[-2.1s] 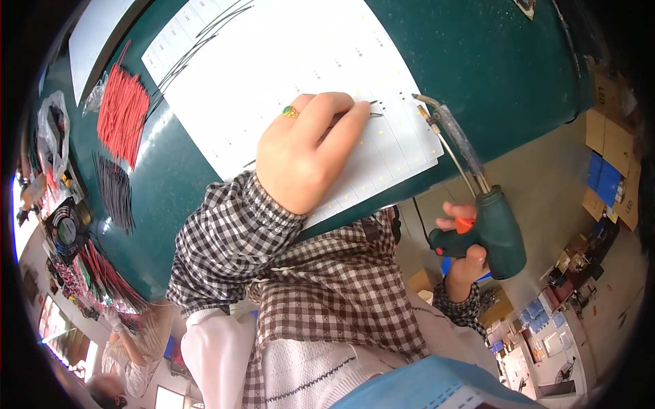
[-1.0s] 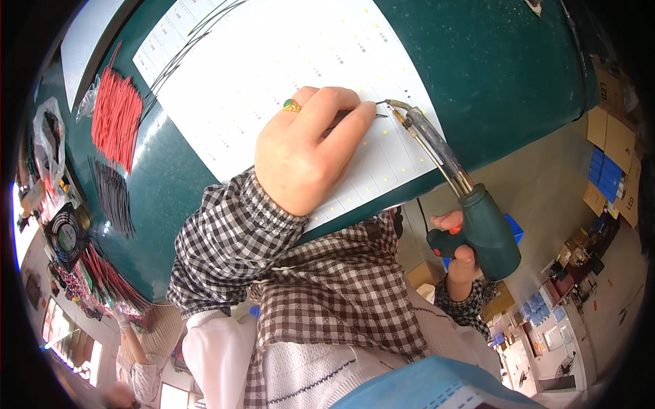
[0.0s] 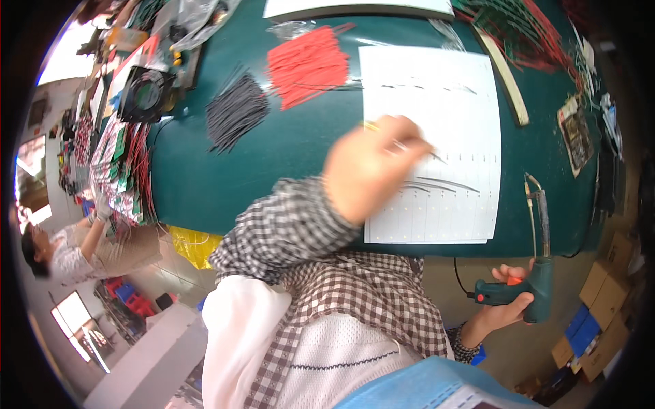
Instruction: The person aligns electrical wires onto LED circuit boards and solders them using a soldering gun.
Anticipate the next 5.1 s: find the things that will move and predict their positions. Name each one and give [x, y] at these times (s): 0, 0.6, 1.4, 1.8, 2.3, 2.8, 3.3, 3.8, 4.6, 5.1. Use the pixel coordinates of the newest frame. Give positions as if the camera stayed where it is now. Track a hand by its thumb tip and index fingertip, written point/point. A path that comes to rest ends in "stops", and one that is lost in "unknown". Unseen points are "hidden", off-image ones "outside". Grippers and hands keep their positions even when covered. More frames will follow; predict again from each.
green soldering gun: [539, 268] [565, 233] [568, 212] [568, 209] [568, 206] [505, 171] [477, 183] [477, 179] [486, 178] [521, 179]
white LED circuit board panel: [434, 143] [434, 143] [434, 143] [434, 143] [434, 143] [434, 143] [434, 143] [434, 143] [434, 143] [455, 145]
small bunch of red wires: hidden hidden hidden hidden [290, 90] [351, 102] [354, 102] [362, 105] [366, 106] [399, 104]
left hand: [401, 157]/[421, 148] [294, 30]/[296, 21] [282, 29]/[284, 26] [275, 18]/[290, 11] [322, 110]/[320, 105] [347, 109]/[365, 91] [350, 108]/[369, 93] [357, 112]/[375, 96] [360, 113]/[381, 98] [392, 121]/[411, 98]
right hand: [533, 297]/[534, 261] [557, 270]/[554, 225] [567, 252]/[553, 208] unknown

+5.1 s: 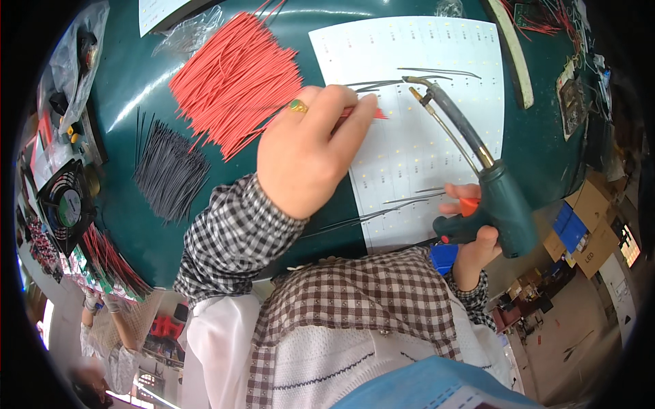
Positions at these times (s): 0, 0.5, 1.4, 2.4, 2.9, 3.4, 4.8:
green soldering gun: [497, 182] [483, 189] [483, 191] [483, 189] [573, 189] [541, 180] [498, 187]
small bunch of red wires: [346, 113] [352, 112] hidden [353, 112] [321, 110] [383, 103] [381, 109]
left hand: [341, 136]/[360, 104] [349, 116]/[372, 98] unknown
right hand: [491, 237]/[470, 180] [476, 239]/[453, 198] [467, 242]/[451, 198] [473, 241]/[452, 201] [570, 243]/[535, 164] [546, 230]/[516, 165] [489, 240]/[469, 201]

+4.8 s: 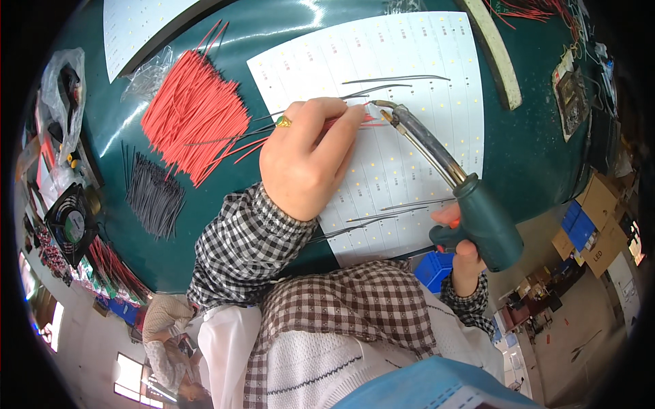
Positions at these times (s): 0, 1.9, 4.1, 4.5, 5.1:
green soldering gun: [474, 196] [479, 198] [503, 201] stops
small bunch of red wires: [333, 124] hidden hidden [375, 118] [376, 118]
right hand: [459, 255]/[443, 210] [466, 253]/[449, 213] [497, 251]/[473, 202] [490, 247]/[464, 213] [492, 251]/[467, 212]

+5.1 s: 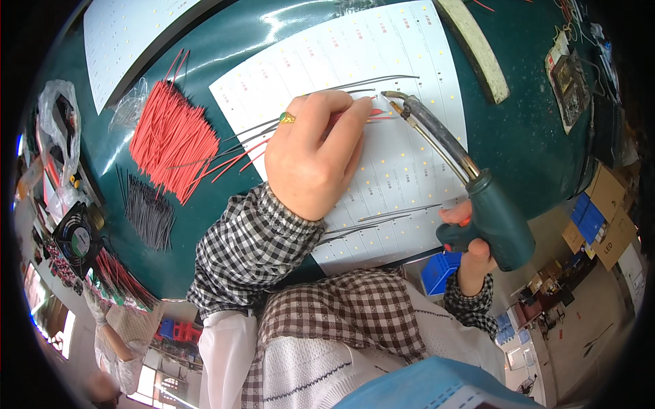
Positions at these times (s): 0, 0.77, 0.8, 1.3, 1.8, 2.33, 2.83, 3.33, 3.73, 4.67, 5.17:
green soldering gun: [486, 194] [517, 197] [516, 198] [510, 194] [558, 200] [521, 195] [510, 194] [504, 191] [513, 195] [511, 195] [528, 225]
small bunch of red wires: [338, 119] [339, 119] [336, 118] [341, 117] [379, 99] [382, 102] [379, 105] [378, 106] [377, 106] [379, 101] [380, 99]
left hand: [350, 124]/[364, 102] [337, 140]/[363, 107] [338, 138]/[364, 105] [343, 131]/[367, 101] [372, 122]/[401, 86] [386, 112]/[409, 86] [386, 112]/[404, 90] stops
right hand: [477, 254]/[456, 210] [513, 255]/[482, 205] [512, 256]/[482, 205] [504, 248]/[479, 201] [548, 259]/[530, 178] [514, 250]/[492, 186] [503, 248]/[480, 195] [499, 244]/[476, 201] [504, 249]/[481, 196] [501, 250]/[479, 205] [512, 279]/[498, 206]

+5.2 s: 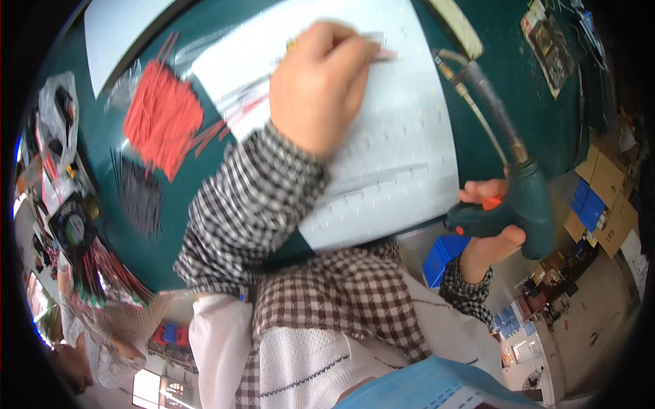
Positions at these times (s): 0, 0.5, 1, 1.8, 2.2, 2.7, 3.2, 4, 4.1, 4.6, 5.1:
green soldering gun: [525, 182] [477, 246] [437, 260] [424, 251] [422, 257] [423, 254] [426, 257] [460, 249] [461, 249] [451, 244] [445, 245]
white LED circuit board panel: [338, 107] [338, 107] [338, 107] [338, 107] [338, 107] [338, 107] [338, 107] [373, 124] [377, 129] stops
small bunch of red wires: [353, 59] [306, 225] [307, 223] [295, 221] [294, 221] [295, 220] [295, 219] [333, 206] [334, 205] [333, 208] [344, 202]
left hand: [358, 56]/[371, 45] [317, 222]/[326, 214] [318, 216]/[324, 213] [307, 217]/[309, 211] [308, 216]/[309, 210] [308, 216]/[309, 210] [306, 216]/[308, 209] [338, 209]/[349, 196] stops
right hand: [516, 239]/[491, 170] [467, 297]/[459, 227] [423, 305]/[420, 248] [405, 298]/[405, 253] [398, 298]/[402, 254] [408, 300]/[405, 258] [406, 303]/[406, 252] [447, 295]/[444, 231] [448, 293]/[439, 237] [435, 290]/[430, 244] [422, 288]/[427, 245]

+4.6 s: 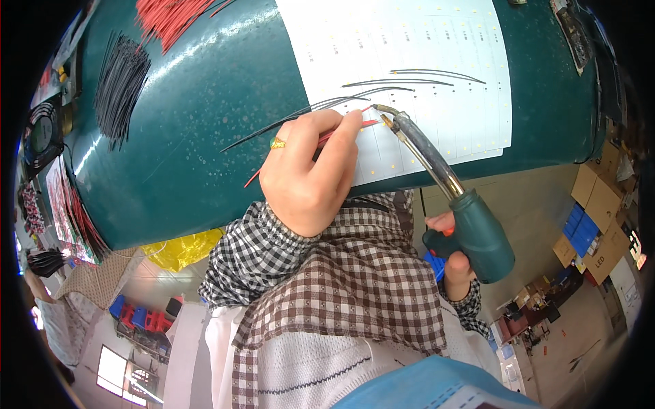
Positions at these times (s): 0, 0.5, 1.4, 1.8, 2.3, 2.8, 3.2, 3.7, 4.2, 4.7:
green soldering gun: [470, 211] [462, 212] [513, 212] [502, 209] [495, 205] [500, 209] [518, 210] [518, 209] [518, 208] [511, 205]
white LED circuit board panel: [395, 44] [395, 44] [406, 44] [413, 44] [413, 44] [413, 44] [412, 43] [407, 39] stops
small bunch of red wires: [327, 135] [343, 130] [369, 121] [381, 123] [380, 122] [381, 121] [391, 128] [408, 109] stops
right hand: [451, 267]/[439, 215] [432, 266]/[437, 216] [502, 261]/[486, 194] [498, 258]/[474, 204] [477, 256]/[468, 211] [481, 262]/[474, 205] [513, 258]/[489, 196] [506, 265]/[491, 195] [511, 254]/[496, 188] [495, 257]/[480, 206]

